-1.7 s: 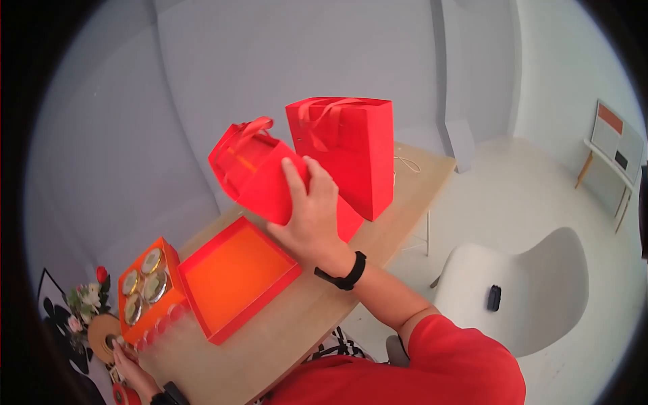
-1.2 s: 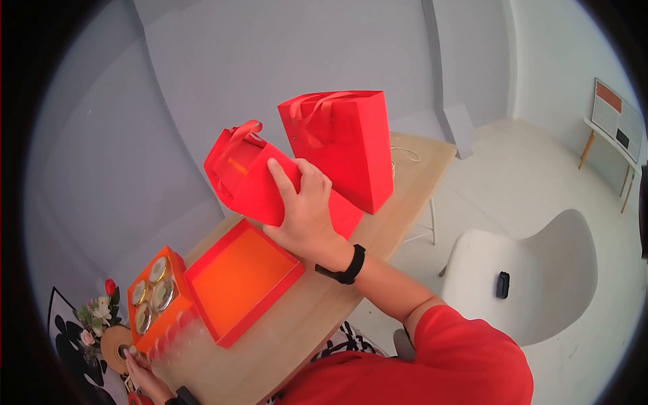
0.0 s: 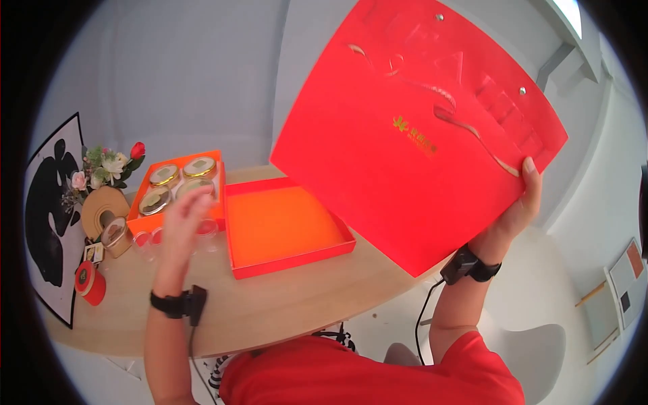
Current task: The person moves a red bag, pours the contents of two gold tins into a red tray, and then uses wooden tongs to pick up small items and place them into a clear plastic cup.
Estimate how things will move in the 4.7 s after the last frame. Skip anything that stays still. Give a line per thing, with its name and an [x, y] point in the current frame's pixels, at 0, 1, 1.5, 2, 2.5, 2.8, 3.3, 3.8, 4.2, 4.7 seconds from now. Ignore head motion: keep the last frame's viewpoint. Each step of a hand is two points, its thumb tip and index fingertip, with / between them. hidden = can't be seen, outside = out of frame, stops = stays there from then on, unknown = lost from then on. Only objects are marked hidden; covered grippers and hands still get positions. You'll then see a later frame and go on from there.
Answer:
red paper gift bag: [415, 137] [229, 102] [322, 129] [343, 148] [350, 156] [348, 156] [355, 157] [354, 139] [308, 94] [310, 94]
left hand: [205, 196]/[211, 189] [161, 197]/[173, 165] [311, 235]/[272, 187] [372, 248]/[396, 228] [397, 282]/[415, 269] [380, 291]/[389, 288] [381, 288]/[394, 293] [316, 227]/[283, 171] [265, 209]/[244, 161] [206, 183]/[217, 153]
right hand: [532, 158]/[528, 134] [317, 102]/[308, 94] [338, 111]/[315, 112] [350, 130]/[331, 130] [361, 137]/[342, 134] [365, 137]/[348, 133] [371, 138]/[355, 133] [390, 130]/[377, 124] [389, 117]/[397, 120] [404, 131]/[408, 109]

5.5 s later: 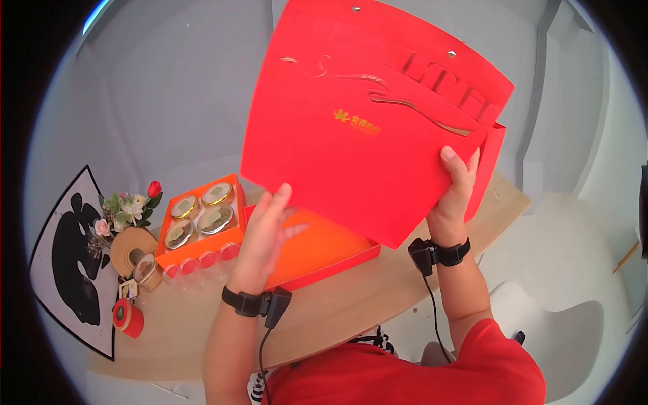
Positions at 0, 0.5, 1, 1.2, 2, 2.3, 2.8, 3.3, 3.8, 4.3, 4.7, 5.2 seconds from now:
red paper gift bag: [370, 122] [416, 133] [416, 159] [417, 162] [426, 167] stops
red paper gift bag: [488, 164] [488, 164] [488, 164] [488, 164] [488, 164] [488, 164] [488, 164] [488, 164] [488, 164] [469, 178] stops
left hand: [282, 184]/[289, 180] [282, 223]/[287, 218] [287, 228]/[291, 224] [287, 230]/[292, 227] [292, 234]/[296, 231] [291, 235]/[296, 231] [290, 235]/[294, 232] [293, 239]/[297, 236] stops
right hand: [445, 148]/[460, 119] [454, 162]/[493, 142] [436, 175]/[476, 155] [434, 177]/[473, 157] [436, 182]/[471, 161] [437, 185]/[472, 159] [437, 193]/[455, 190] [432, 193]/[451, 189] [465, 169]/[475, 162] [485, 143]/[475, 128] [477, 147]/[483, 139] [478, 144]/[484, 137]

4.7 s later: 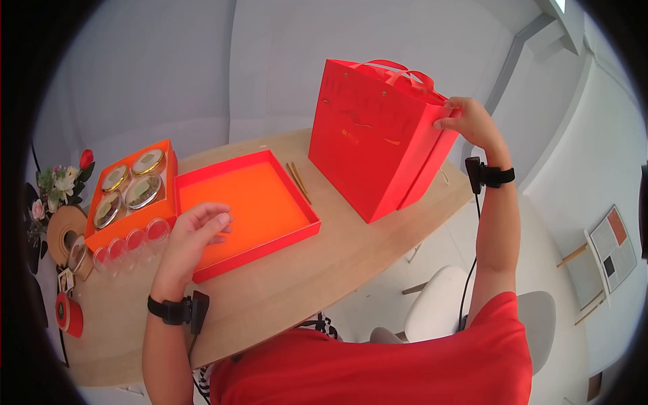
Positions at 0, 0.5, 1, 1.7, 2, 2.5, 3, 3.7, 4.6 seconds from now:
right hand: [439, 125]/[445, 118] [440, 122]/[447, 116] [442, 120]/[447, 114] [409, 172]/[432, 172] [374, 221]/[391, 222] [373, 213]/[388, 217] [374, 212]/[391, 216] [338, 207]/[340, 199] [316, 166]/[324, 157]

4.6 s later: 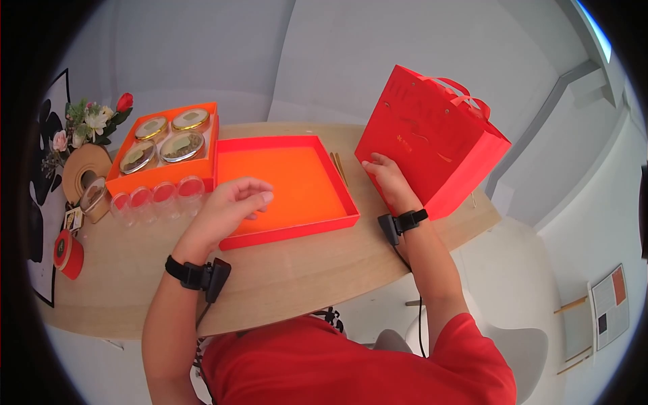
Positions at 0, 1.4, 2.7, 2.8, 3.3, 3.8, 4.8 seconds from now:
left hand: [267, 194]/[270, 192] [265, 192]/[267, 189] [234, 176]/[241, 173] [235, 174]/[242, 172] [226, 171]/[234, 168] [230, 174]/[238, 172] [236, 180]/[244, 177]
right hand: [363, 162]/[370, 155] [378, 198]/[375, 187] [390, 253]/[403, 248] [390, 251]/[392, 243] [414, 235]/[401, 228] [417, 225]/[402, 216] [376, 256]/[358, 256]

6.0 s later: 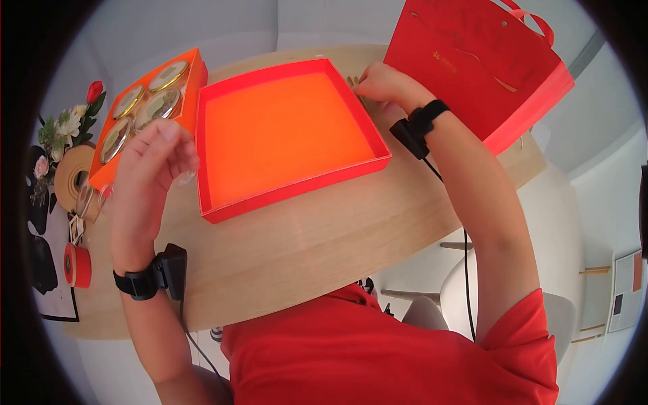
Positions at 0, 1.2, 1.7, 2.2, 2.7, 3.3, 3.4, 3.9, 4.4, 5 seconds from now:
red box-lid tray with orange interior: [287, 137] [299, 62] [193, 4] [185, 21] [183, 36] [246, 30] [258, 30] [344, 70] [308, 100] [292, 107]
wooden tongs: [357, 93] [443, 3] outside outside [398, 2] [413, 11] [416, 15] [454, 24] [392, 64] [376, 94]
left hand: [174, 126]/[186, 144] [255, 84]/[255, 77] [139, 1]/outside [104, 22]/[123, 6] unknown
right hand: [352, 90]/[364, 90] outside outside outside outside [407, 6]/[400, 4] [410, 9]/[403, 6] [451, 25]/[438, 18] [395, 69]/[382, 68] [374, 92]/[385, 95]

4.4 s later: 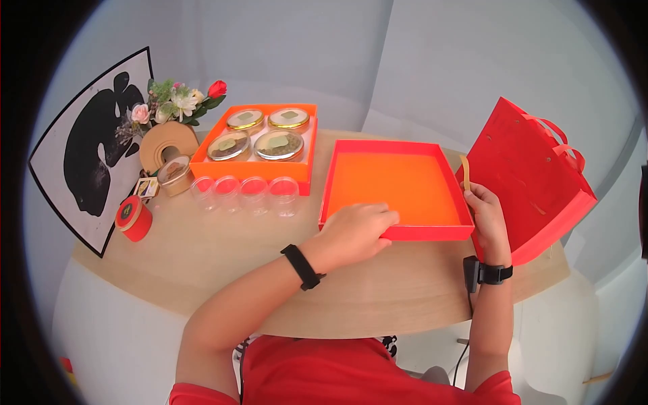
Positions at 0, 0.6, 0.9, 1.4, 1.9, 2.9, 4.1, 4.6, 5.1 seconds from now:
red box-lid tray with orange interior: [395, 189] [378, 188] stops
wooden tongs: [467, 182] [445, 200] hidden hidden hidden hidden [440, 204] stops
round gold-lidded tin: [278, 146] [278, 146] [278, 146] [278, 146] [278, 146] [281, 144] [387, 180] [391, 186] [379, 181]
left hand: [386, 242]/[388, 227] [372, 239]/[372, 232] [370, 231]/[370, 219] [155, 149]/[163, 150] [182, 166]/[188, 171] [299, 153]/[279, 127] [391, 208]/[395, 146] [392, 223]/[396, 150] [380, 217]/[372, 146]
right hand: [468, 189]/[459, 185] [446, 198]/[452, 202] [440, 201]/[450, 204] [449, 170]/[450, 181] [408, 172]/[408, 182] [367, 186]/[366, 193] [414, 157]/[378, 166] [412, 159]/[382, 163] [410, 160]/[380, 161]

